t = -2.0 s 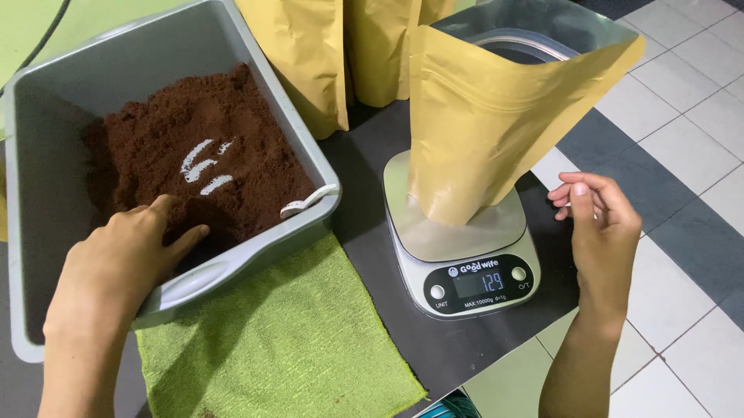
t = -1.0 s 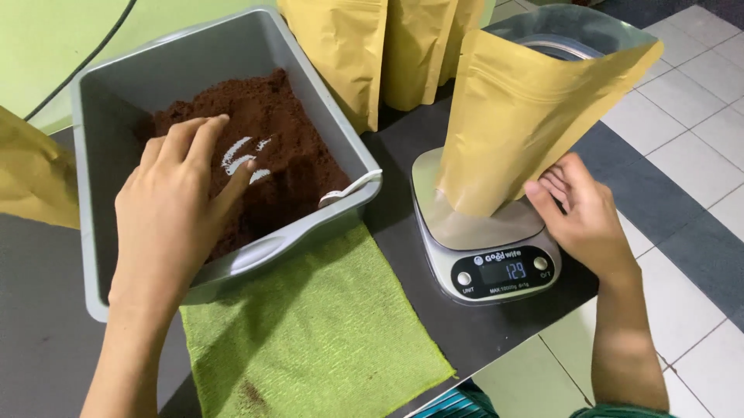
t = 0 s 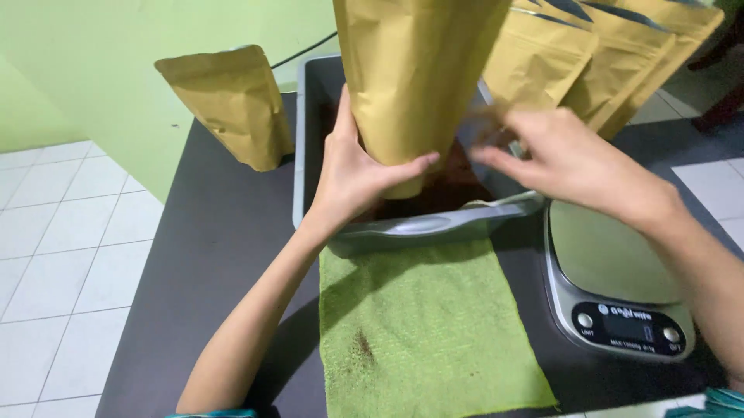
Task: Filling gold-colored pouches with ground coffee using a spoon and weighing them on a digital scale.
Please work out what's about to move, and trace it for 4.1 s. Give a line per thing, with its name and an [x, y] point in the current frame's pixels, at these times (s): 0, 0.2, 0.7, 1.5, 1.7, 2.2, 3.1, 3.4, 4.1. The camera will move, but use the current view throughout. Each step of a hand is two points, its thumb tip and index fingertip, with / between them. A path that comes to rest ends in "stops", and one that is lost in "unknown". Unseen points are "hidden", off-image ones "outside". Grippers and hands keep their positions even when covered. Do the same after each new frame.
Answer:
open gold pouch: [416, 64] [347, 49] [342, 51] [333, 63] [358, 68] [431, 109] [329, 52] [336, 58] [337, 63]
white plastic spoon: [500, 202] [487, 203] [441, 146] [458, 141] [516, 98] [535, 1] [470, 159] [450, 162] [473, 138]
left hand: [435, 158]/[372, 76] [400, 120]/[326, 67] [395, 118]/[317, 80] [386, 114]/[320, 76] [392, 137]/[338, 79] [415, 191]/[399, 119] [386, 119]/[319, 70] [387, 124]/[321, 71] [387, 124]/[323, 76]
right hand: [478, 161]/[480, 137] [494, 205]/[509, 194] [465, 145]/[460, 146] [474, 134]/[468, 140] [544, 96]/[531, 98] outside [482, 155]/[481, 153] [460, 157]/[460, 155] [486, 134]/[486, 133]

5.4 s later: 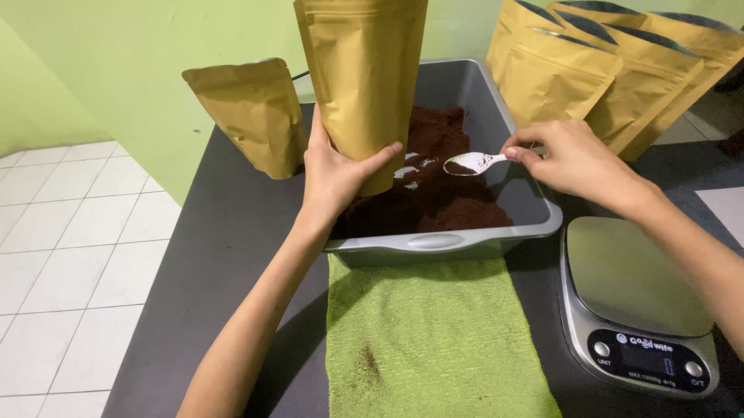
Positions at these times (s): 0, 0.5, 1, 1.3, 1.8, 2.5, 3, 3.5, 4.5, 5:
open gold pouch: [360, 84] [423, 100] [410, 95] [360, 76] [496, 161] [451, 294] [686, 214] [707, 218] [707, 218] [725, 220]
white plastic spoon: [494, 159] [498, 173] [503, 188] [506, 197] [505, 207] [504, 222] stops
left hand: [399, 147]/[341, 94] [422, 184]/[389, 115] [415, 172]/[377, 109] [401, 146]/[343, 90] [522, 326]/[457, 224] [473, 369]/[453, 299] [676, 311]/[627, 224] [632, 312]/[602, 242] [398, 214]/[375, 198] [397, 167]/[381, 177]

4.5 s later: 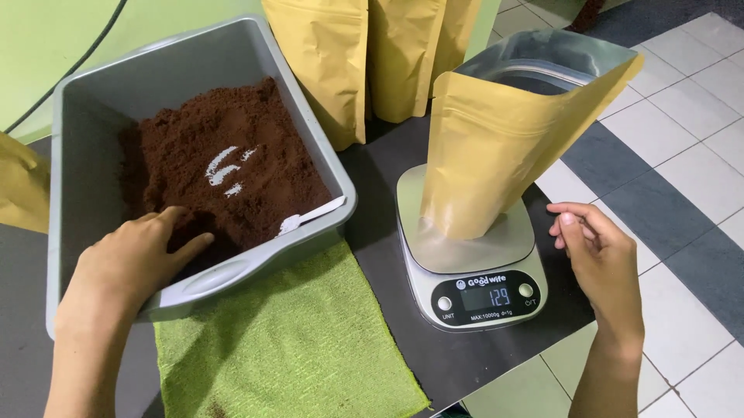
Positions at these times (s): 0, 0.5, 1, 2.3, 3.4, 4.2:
open gold pouch: [511, 137] [524, 136] [423, 38] [3, 92] [20, 102] [32, 102]
white plastic spoon: [313, 214] [313, 214] [313, 214] [269, 164] [258, 159] [267, 142]
left hand: [212, 235]/[186, 223] [151, 198]/[138, 215] [147, 243]/[42, 111] [92, 161]/[19, 134] [103, 161]/[40, 135] [116, 162]/[47, 136]
right hand: [565, 216]/[547, 212] [534, 203]/[541, 167] [447, 66]/[440, 38] [294, 163]/[293, 157] [271, 152]/[277, 155] [284, 137]/[298, 146]

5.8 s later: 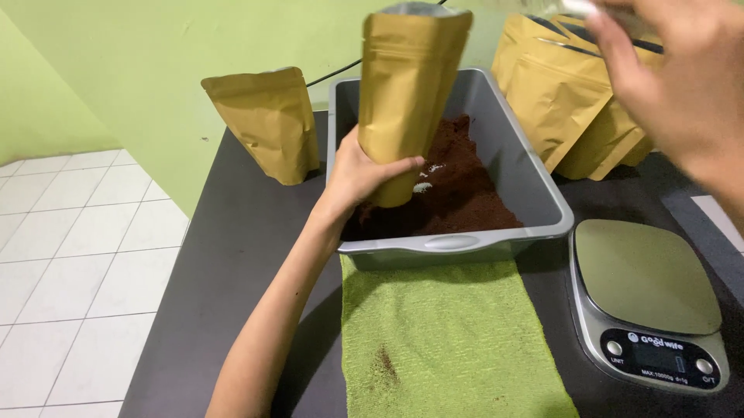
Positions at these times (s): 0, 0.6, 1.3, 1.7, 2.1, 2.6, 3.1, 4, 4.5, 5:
open gold pouch: [407, 99] [425, 91] [500, 302] [733, 254] [734, 223] [730, 223] [730, 223] [738, 222] [693, 128] [426, 89]
left hand: [421, 164]/[391, 128] [469, 178]/[444, 123] [501, 370]/[496, 297] [657, 322]/[630, 202] [434, 193]/[420, 178] [424, 218]/[408, 189] [415, 178]/[418, 161] [420, 161]/[425, 163] [456, 167]/[453, 94] [442, 157]/[391, 81]

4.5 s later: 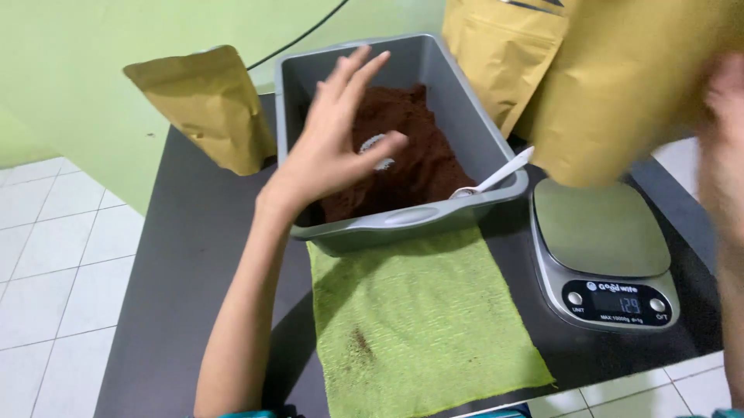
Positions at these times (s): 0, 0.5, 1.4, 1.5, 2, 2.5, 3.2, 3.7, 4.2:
open gold pouch: [628, 75] [361, 56] [312, 40] [312, 41] [320, 56] [362, 82] [383, 89] [318, 63] [311, 61]
white plastic spoon: [494, 178] [494, 178] [421, 130] [417, 134] [410, 134] [495, 27] outside [457, 107] [424, 134]
left hand: [397, 136]/[386, 58] [383, 127]/[322, 50] [353, 106]/[271, 47] [355, 108]/[273, 49] [349, 111]/[289, 67] [367, 148]/[339, 95] [377, 163]/[359, 102] [357, 113]/[295, 62] [353, 108]/[291, 64]
right hand: [703, 87]/[706, 63] [441, 131]/[454, 120] [443, 128]/[439, 129] [440, 133]/[437, 135] [440, 130]/[436, 137] [514, 14]/[513, 35] outside [487, 115]/[482, 110] [441, 141]/[442, 138]

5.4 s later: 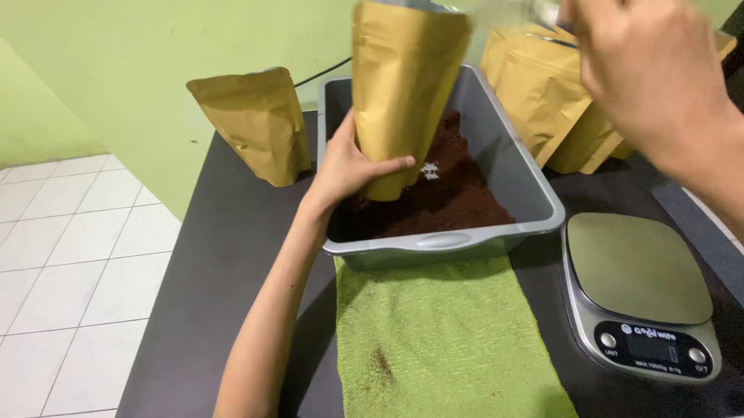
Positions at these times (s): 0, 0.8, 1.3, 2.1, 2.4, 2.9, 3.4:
open gold pouch: [405, 99] [508, 213] [499, 300] [743, 218] [710, 214] [704, 210] [704, 210]
left hand: [411, 161]/[377, 103] [529, 326]/[471, 255] [514, 366]/[484, 274] [480, 155]/[487, 149] [420, 168]/[409, 173] [413, 216]/[380, 208] [414, 220]/[381, 212]

